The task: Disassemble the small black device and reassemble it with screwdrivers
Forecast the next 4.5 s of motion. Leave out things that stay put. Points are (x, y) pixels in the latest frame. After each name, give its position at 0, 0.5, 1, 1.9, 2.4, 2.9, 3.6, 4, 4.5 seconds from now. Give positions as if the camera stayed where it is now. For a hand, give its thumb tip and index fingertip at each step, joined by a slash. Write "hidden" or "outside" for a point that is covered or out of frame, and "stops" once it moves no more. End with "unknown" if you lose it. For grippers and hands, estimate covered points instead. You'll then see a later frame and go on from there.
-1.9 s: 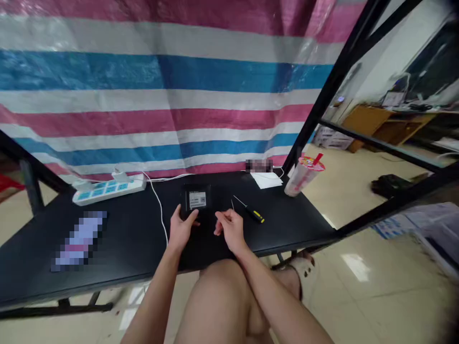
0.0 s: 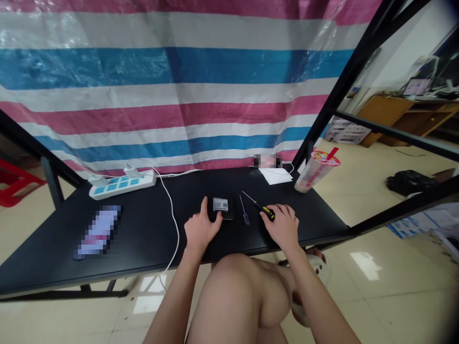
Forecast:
black and yellow screwdriver: (261, 207) (262, 188) (236, 178) (230, 177) stops
left hand: (217, 213)/(201, 199) (217, 214)/(202, 200) (217, 215)/(203, 200) (221, 196)/(222, 196) stops
right hand: (264, 213)/(266, 209) (267, 180)/(265, 177) (233, 168)/(235, 171) (228, 179)/(233, 177) (230, 182)/(232, 176) (229, 183)/(232, 174) (230, 182)/(229, 177) (230, 182)/(230, 177) (227, 184)/(229, 179)

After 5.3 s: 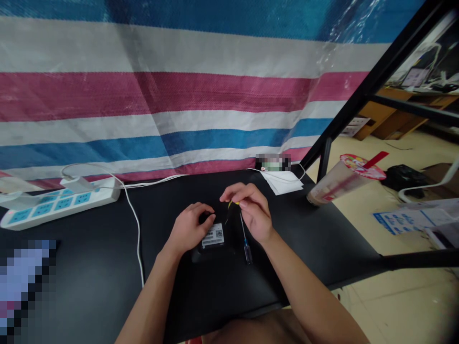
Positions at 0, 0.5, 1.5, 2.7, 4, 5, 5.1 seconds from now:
right hand: (241, 203)/(235, 204) (240, 203)/(230, 205) (236, 205)/(231, 201) (233, 207)/(230, 202) (235, 203)/(231, 202) (230, 209)/(230, 203) (226, 210)/(231, 203)

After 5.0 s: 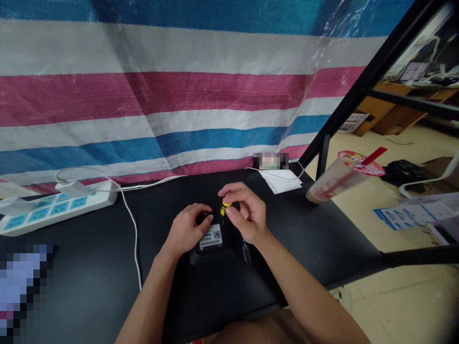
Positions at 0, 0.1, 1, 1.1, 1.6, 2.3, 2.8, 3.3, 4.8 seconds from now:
right hand: (225, 210)/(225, 203) (222, 211)/(226, 204) (231, 206)/(227, 205) (229, 210)/(227, 205) (223, 214)/(224, 206) (221, 218)/(220, 206) (226, 214)/(226, 208) (224, 214)/(226, 207) (221, 215)/(221, 208)

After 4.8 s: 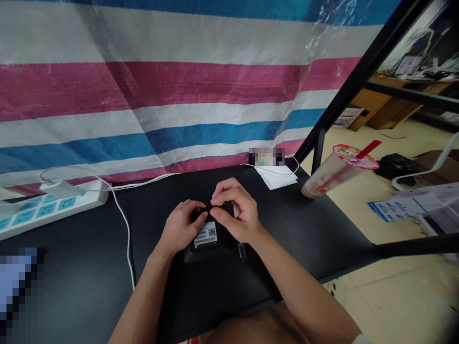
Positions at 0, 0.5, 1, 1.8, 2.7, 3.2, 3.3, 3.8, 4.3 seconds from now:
right hand: (214, 212)/(213, 205) (213, 211)/(217, 204) (217, 206)/(216, 201) (214, 212)/(214, 205) (212, 213)/(212, 206) (211, 212)/(215, 204) (214, 209)/(213, 202) (214, 208)/(214, 203) (221, 204)/(214, 203)

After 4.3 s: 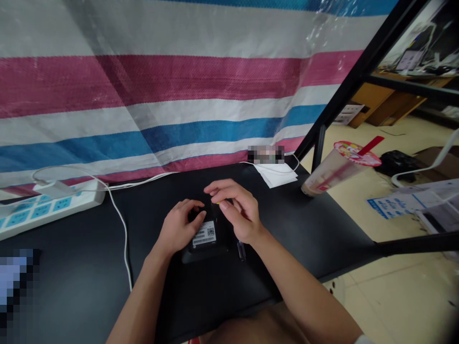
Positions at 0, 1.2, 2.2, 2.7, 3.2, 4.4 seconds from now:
right hand: (219, 204)/(211, 203) (218, 204)/(209, 200) (210, 213)/(211, 203) (214, 208)/(211, 204) (212, 211)/(213, 199) (217, 206)/(215, 196)

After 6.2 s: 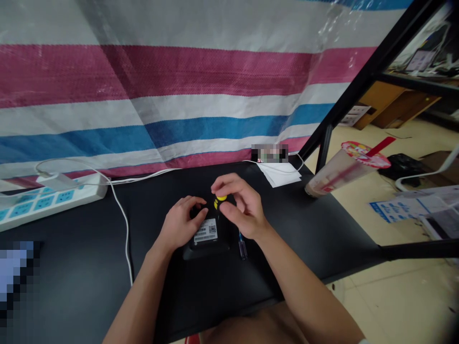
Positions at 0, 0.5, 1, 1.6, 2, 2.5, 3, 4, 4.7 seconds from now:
black and yellow screwdriver: (219, 204) (223, 201) (220, 204) (224, 202) (224, 203) (218, 199) (223, 194) (235, 185) (235, 184)
right hand: (219, 208)/(218, 199) (219, 204)/(217, 196) (216, 209)/(220, 197) (215, 205)/(219, 198) (225, 204)/(222, 196) (213, 206)/(211, 190) (219, 198)/(220, 184) (245, 171)/(253, 162) (245, 172)/(251, 163)

